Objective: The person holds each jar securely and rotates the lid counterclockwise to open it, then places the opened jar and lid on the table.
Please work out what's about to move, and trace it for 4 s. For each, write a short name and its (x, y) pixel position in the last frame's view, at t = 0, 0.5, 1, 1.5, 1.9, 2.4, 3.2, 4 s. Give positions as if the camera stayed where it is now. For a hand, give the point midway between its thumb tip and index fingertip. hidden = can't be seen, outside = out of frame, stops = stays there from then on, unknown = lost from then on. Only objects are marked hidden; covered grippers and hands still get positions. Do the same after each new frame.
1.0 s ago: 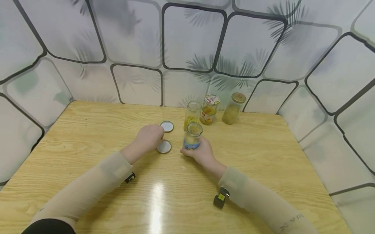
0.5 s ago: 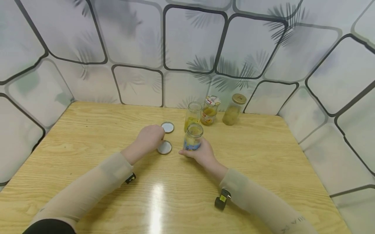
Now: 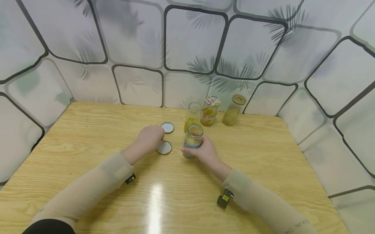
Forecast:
right hand: (186, 141) (190, 132) (193, 121) (201, 111) (208, 103) (216, 98) (219, 101) (215, 108)

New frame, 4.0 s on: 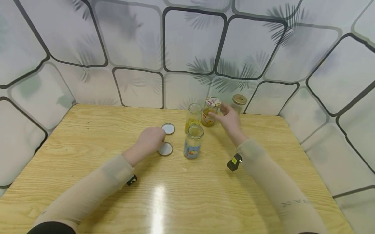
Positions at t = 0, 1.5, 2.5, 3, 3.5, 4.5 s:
right hand: (216, 108) (207, 112) (208, 113) stops

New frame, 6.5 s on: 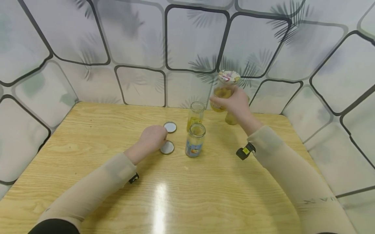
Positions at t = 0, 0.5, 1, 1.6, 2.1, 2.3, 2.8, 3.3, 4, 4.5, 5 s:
wide glass jar of yellow fruit: (223, 93) (222, 93) (220, 93) (215, 108) (210, 124) (208, 129) (206, 139) (205, 147) (201, 153) stops
white lid with colorful fruit print: (229, 77) (227, 75) (226, 75) (221, 87) (214, 103) (213, 110) (210, 122) (209, 132) (203, 139) stops
left hand: (161, 140) (161, 141) (162, 140) (163, 141) (163, 141) (163, 141) (162, 140) (163, 141) (163, 142) (163, 142) (166, 132)
right hand: (215, 94) (213, 93) (210, 96) (203, 111) (199, 127) (197, 132) (195, 139) (195, 148) (191, 153) stops

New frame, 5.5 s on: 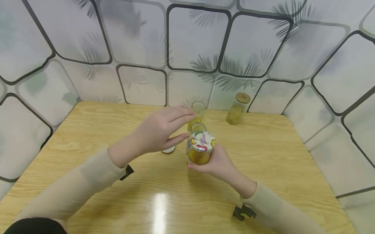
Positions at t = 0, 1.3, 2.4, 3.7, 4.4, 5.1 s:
white lid with colorful fruit print: (203, 140) (201, 149) (202, 148) (204, 143) (205, 135) (198, 128)
left hand: (193, 126) (207, 152) (205, 153) (204, 147) (204, 134) (199, 122)
right hand: (191, 153) (189, 163) (188, 159) (191, 156) stops

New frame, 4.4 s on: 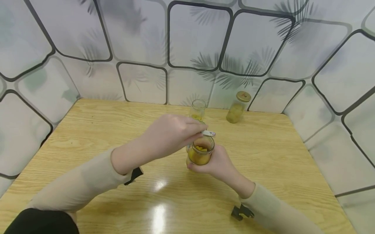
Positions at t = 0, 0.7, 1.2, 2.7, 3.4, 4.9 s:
white lid with colorful fruit print: (206, 133) (198, 126) (190, 127) (176, 131) (168, 141) (162, 168)
left hand: (204, 133) (199, 120) (193, 117) (178, 121) (170, 131) (165, 161)

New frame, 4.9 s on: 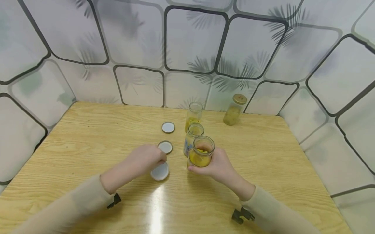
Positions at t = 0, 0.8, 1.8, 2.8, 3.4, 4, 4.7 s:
wide glass jar of yellow fruit: (201, 155) (201, 156) (201, 156) (201, 156) (200, 157) (198, 160) (196, 165)
right hand: (191, 158) (191, 159) (191, 159) (190, 159) (191, 160) (189, 164) (187, 169)

